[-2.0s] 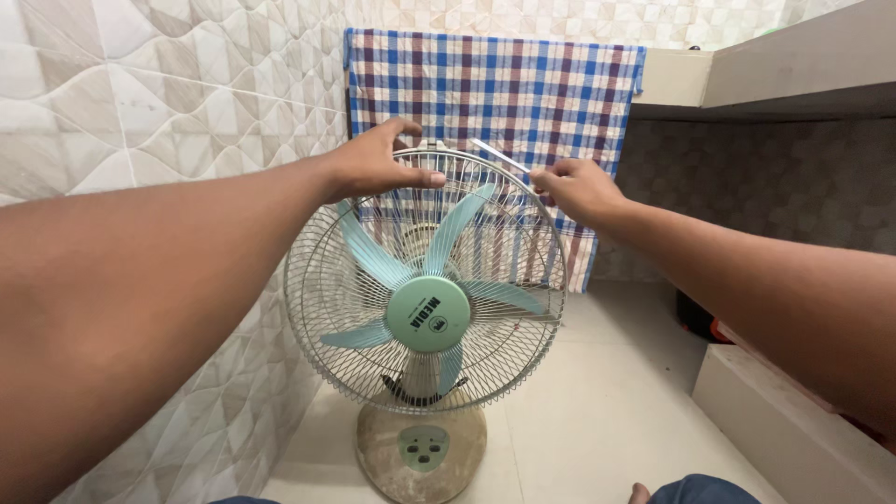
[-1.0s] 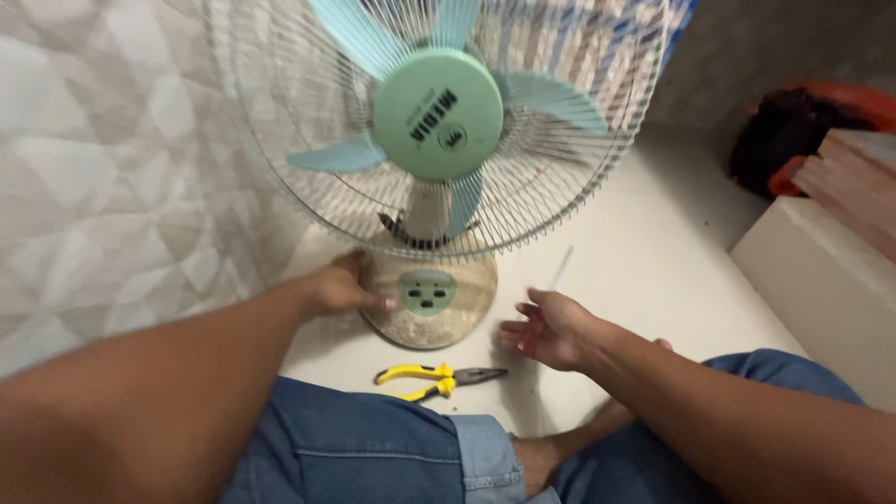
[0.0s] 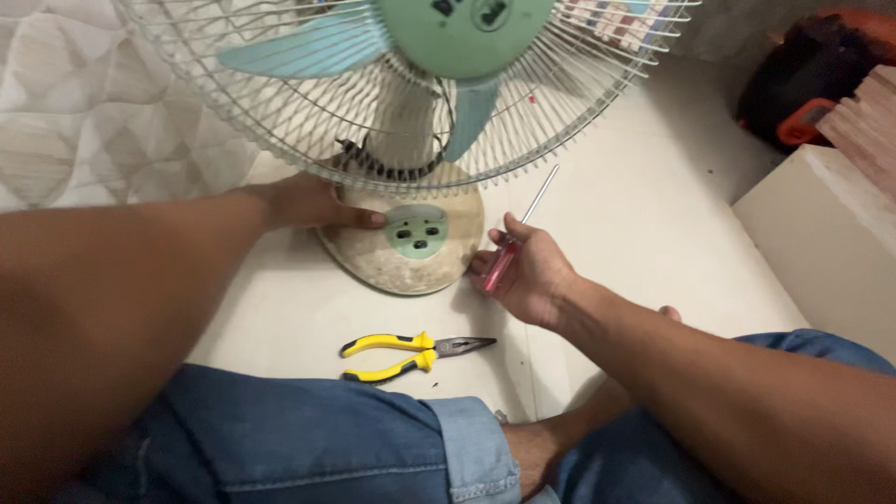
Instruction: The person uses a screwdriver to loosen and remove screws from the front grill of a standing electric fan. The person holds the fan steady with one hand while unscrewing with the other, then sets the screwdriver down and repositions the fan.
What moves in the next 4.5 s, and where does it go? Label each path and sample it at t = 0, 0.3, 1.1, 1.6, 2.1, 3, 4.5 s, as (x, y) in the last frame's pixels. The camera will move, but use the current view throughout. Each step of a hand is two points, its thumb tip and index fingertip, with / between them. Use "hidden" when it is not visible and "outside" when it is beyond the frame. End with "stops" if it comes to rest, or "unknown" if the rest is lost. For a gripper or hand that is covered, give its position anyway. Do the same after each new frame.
beige electric fan with teal blades: (417, 91) (401, 85) (428, 67) (424, 63) (413, 52) (466, 46) (468, 33)
red-handled screwdriver: (514, 239) (518, 224) (530, 258) (525, 254) (524, 234) (538, 243) (658, 198)
left hand: (381, 223)/(364, 167) (374, 238)/(356, 197) (342, 237)/(325, 215) (323, 232)/(317, 250) (323, 249)/(316, 264) (377, 248)/(357, 264) outside
right hand: (510, 216)/(494, 236) (512, 204)/(496, 226) (526, 240)/(500, 260) (517, 231)/(498, 255) (519, 212)/(502, 235) (534, 225)/(516, 243) (645, 192)/(639, 206)

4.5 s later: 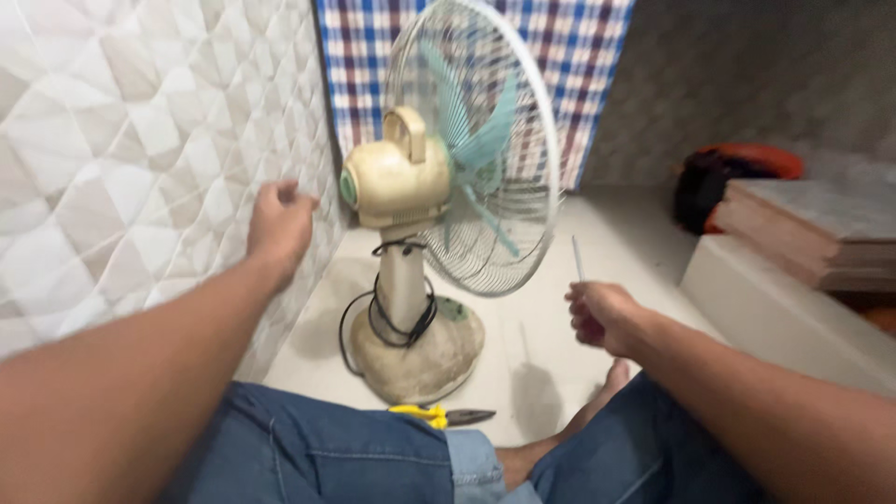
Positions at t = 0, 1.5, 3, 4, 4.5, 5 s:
red-handled screwdriver: (581, 291) outside outside outside outside outside
left hand: (312, 201)/(293, 187) (493, 6)/outside (483, 4)/outside (483, 7)/outside (478, 1)/outside (482, 4)/outside
right hand: (572, 289)/(569, 299) outside outside (568, 16)/outside outside outside

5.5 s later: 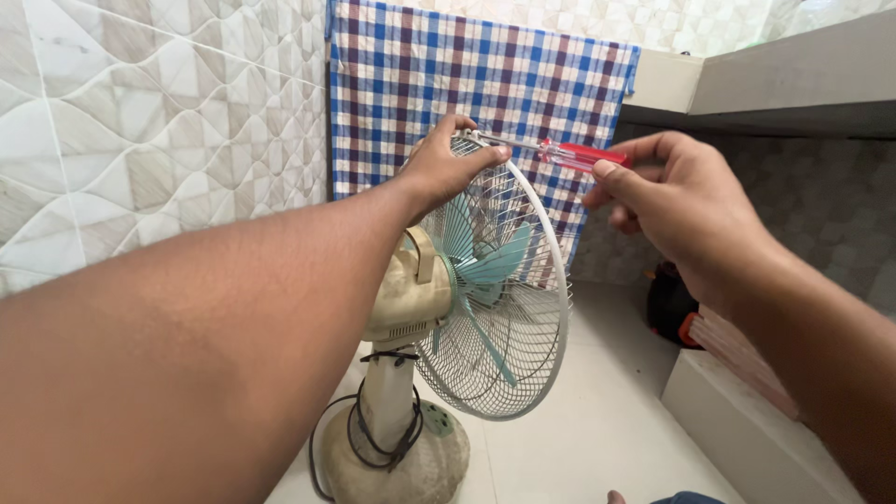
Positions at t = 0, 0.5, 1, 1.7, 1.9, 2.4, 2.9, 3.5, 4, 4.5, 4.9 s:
red-handled screwdriver: (550, 150) (553, 156) (549, 153) (550, 157) (546, 158) (547, 155) (544, 150) (498, 255) (498, 255) outside outside
left hand: (507, 157)/(468, 125) (506, 156)/(465, 125) (507, 157)/(467, 123) (509, 157)/(469, 125) (508, 159)/(467, 125) (508, 156)/(467, 124) (508, 150)/(468, 122) (507, 153)/(474, 124) (506, 160)/(467, 120) (425, 348)/(426, 344) outside
right hand: (602, 165)/(609, 164) (613, 157)/(603, 164) (621, 146)/(593, 207) (631, 145)/(600, 201) (631, 137)/(602, 170) (622, 145)/(593, 210) (613, 145)/(604, 179) (574, 186)/(600, 154) (532, 336)/(529, 331) outside outside

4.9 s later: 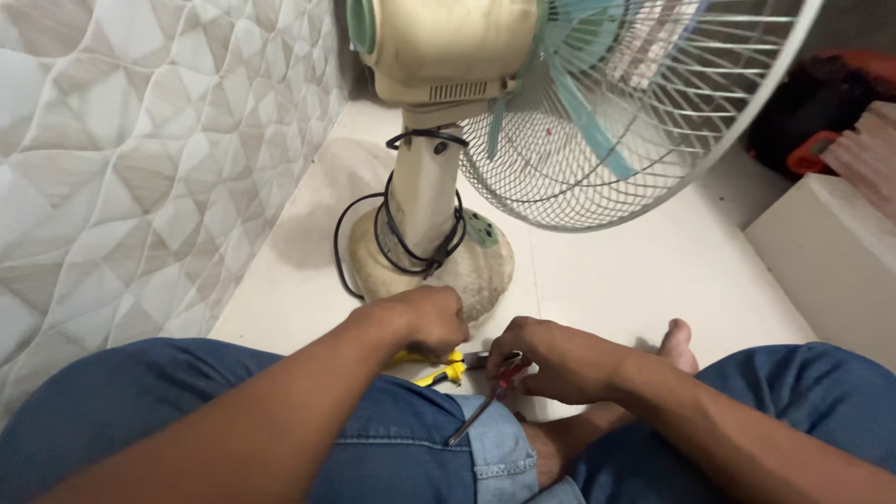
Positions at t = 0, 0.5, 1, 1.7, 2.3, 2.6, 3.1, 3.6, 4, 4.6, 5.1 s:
red-handled screwdriver: (494, 391) (478, 357) (548, 314) outside outside outside outside outside outside outside outside
left hand: (457, 345)/(446, 340) (498, 311)/(470, 335) (448, 273)/(442, 287) outside outside outside outside outside outside outside outside
right hand: (520, 392)/(494, 378) (501, 373)/(496, 359) (565, 329)/(563, 310) outside outside outside outside outside outside outside unknown

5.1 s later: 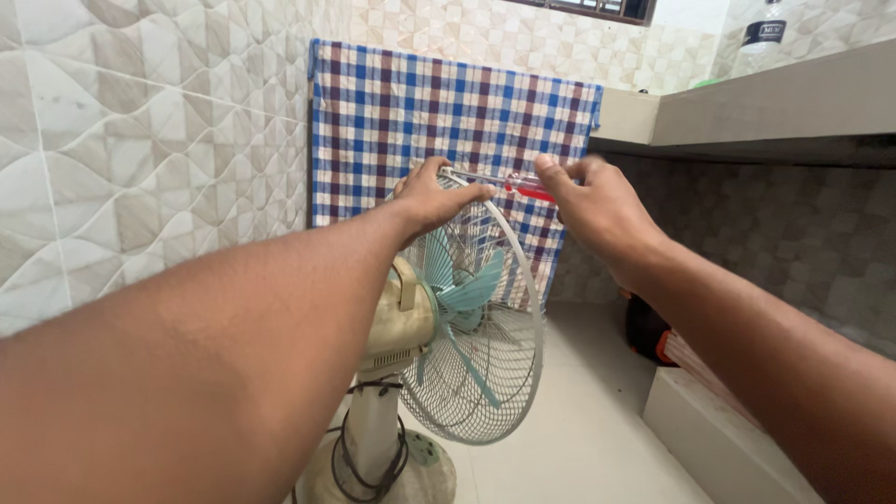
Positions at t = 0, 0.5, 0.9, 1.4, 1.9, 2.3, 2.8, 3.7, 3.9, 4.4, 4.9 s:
red-handled screwdriver: (510, 183) (503, 186) (506, 186) (508, 190) (510, 189) (507, 189) (507, 196) (510, 192) (511, 186) (509, 197) (508, 201)
right hand: (538, 159)/(562, 180) (545, 168)/(548, 225) (541, 202)/(555, 197) (563, 183)/(545, 208) (568, 172)/(541, 226) (536, 207)/(542, 202) (553, 176)/(542, 222) (535, 188)/(552, 221) (527, 169)/(540, 206) (506, 171)/(510, 213) (490, 184)/(516, 218)

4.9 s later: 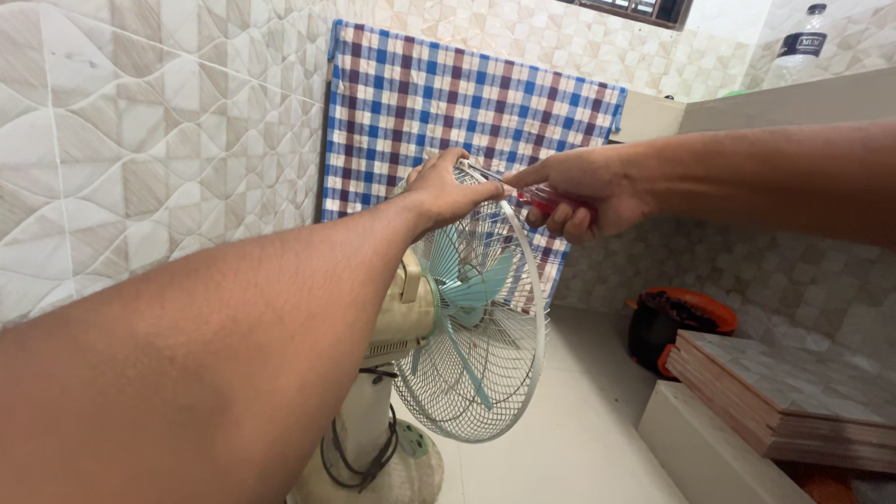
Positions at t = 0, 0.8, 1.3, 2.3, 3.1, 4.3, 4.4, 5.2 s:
red-handled screwdriver: (525, 195) (531, 189) (534, 191) (535, 191) stops
left hand: (502, 198)/(458, 152) (508, 196)/(459, 156) (511, 198)/(462, 159) (511, 197)/(447, 146) (515, 196)/(441, 148) (517, 191)/(440, 141) (517, 191)/(440, 141) (514, 193)/(450, 150)
right hand: (508, 176)/(533, 212) (523, 171)/(540, 201) (524, 173)/(543, 205) (524, 183)/(539, 204) (528, 168)/(544, 204) (540, 168)/(548, 201) (535, 164)/(546, 201) (538, 177)/(540, 198)

